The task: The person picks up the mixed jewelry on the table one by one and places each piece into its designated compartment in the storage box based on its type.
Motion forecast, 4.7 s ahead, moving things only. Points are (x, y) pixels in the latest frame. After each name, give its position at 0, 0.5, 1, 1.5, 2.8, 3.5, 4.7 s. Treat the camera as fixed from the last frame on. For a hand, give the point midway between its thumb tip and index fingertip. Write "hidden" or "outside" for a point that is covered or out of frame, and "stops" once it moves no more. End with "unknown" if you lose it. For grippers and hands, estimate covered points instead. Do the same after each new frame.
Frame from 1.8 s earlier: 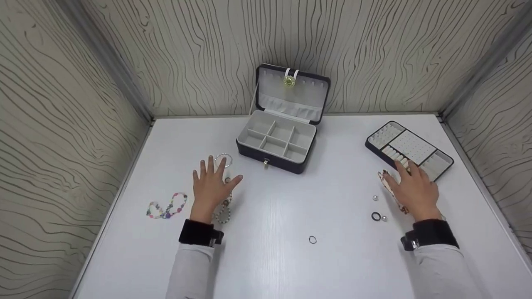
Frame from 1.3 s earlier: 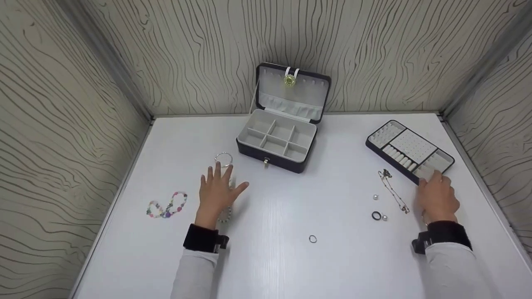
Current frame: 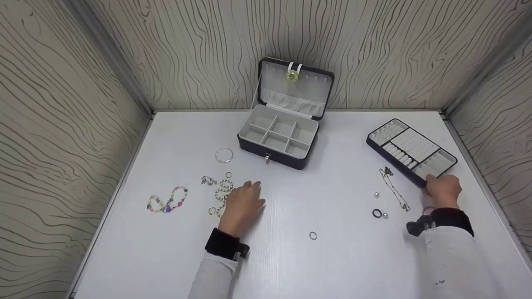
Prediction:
navy jewelry tray with gray compartments: (411, 150) (406, 149) (379, 160) (358, 188) (304, 192) (299, 192) (300, 190)
left hand: (269, 200) (267, 196) (270, 191) (281, 193) (275, 201) (268, 195) (268, 193)
right hand: (438, 189) (426, 184) (415, 188) (405, 206) (346, 208) (341, 208) (368, 198)

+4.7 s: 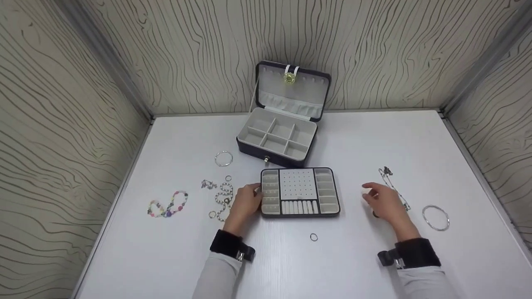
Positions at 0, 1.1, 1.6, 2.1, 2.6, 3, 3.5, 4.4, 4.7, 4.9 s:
pearl stud earring: hidden (377, 193) (355, 190) (324, 192) (314, 190) stops
right hand: (368, 198) (381, 201) (361, 194) (331, 199) (319, 197) (318, 196) (317, 200) (360, 207) (388, 214) (391, 218)

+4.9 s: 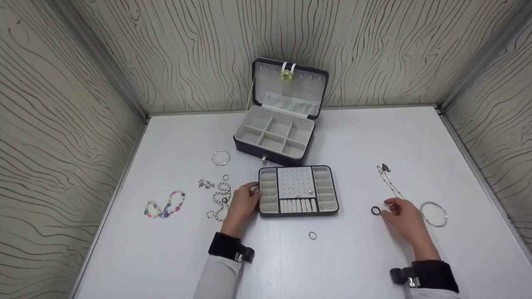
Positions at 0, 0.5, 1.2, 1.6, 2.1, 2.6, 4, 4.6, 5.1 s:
pearl stud earring: (384, 210) (385, 211) (368, 192) (339, 188) (310, 186) (305, 188) (305, 192) stops
right hand: (390, 215) (393, 216) (375, 198) (345, 194) (317, 193) (312, 194) (315, 195) (343, 189) (341, 192)

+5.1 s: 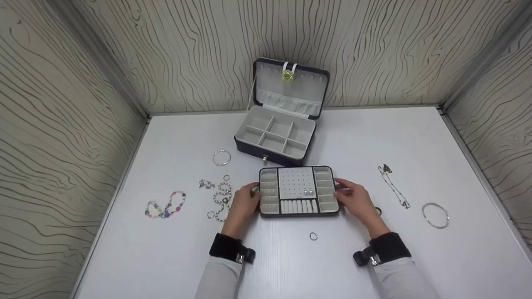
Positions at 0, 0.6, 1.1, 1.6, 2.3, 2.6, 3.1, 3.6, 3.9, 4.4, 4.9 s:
small silver ring: (226, 178) (226, 178) (226, 178) (226, 176) (227, 173) (227, 172) (212, 174) (229, 177) (253, 185) (289, 199) (300, 202)
left hand: (266, 195) (267, 194) (254, 189) (234, 181) (234, 184) (235, 180) (219, 180) (234, 184) (259, 191) (294, 207) (305, 210)

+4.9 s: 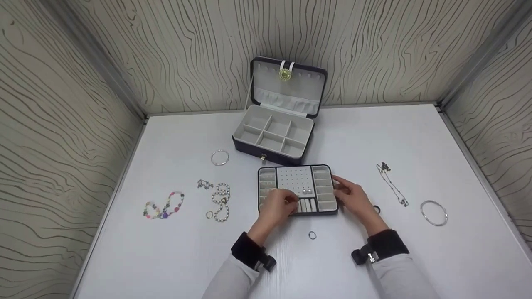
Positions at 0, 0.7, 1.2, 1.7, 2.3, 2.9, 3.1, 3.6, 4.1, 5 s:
left hand: (303, 209) (311, 212) (312, 209) (312, 210) (312, 209) (312, 212) (312, 211) (295, 207) (235, 207) (212, 225)

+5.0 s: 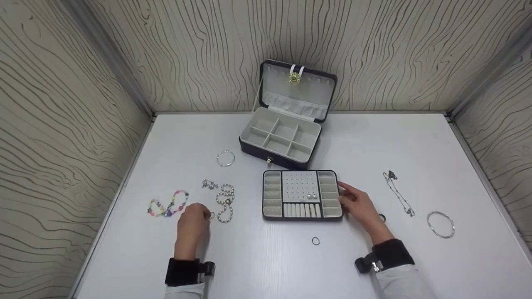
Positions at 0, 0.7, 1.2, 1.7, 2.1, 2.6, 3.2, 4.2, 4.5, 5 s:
small gold ring: (211, 215) (211, 213) (223, 204) (253, 200) (282, 203) (303, 207) (306, 209) hidden hidden (305, 208)
left hand: (215, 225) (216, 221) (229, 212) (260, 207) (287, 211) (308, 214) (313, 217) (311, 218) (311, 220) (320, 236)

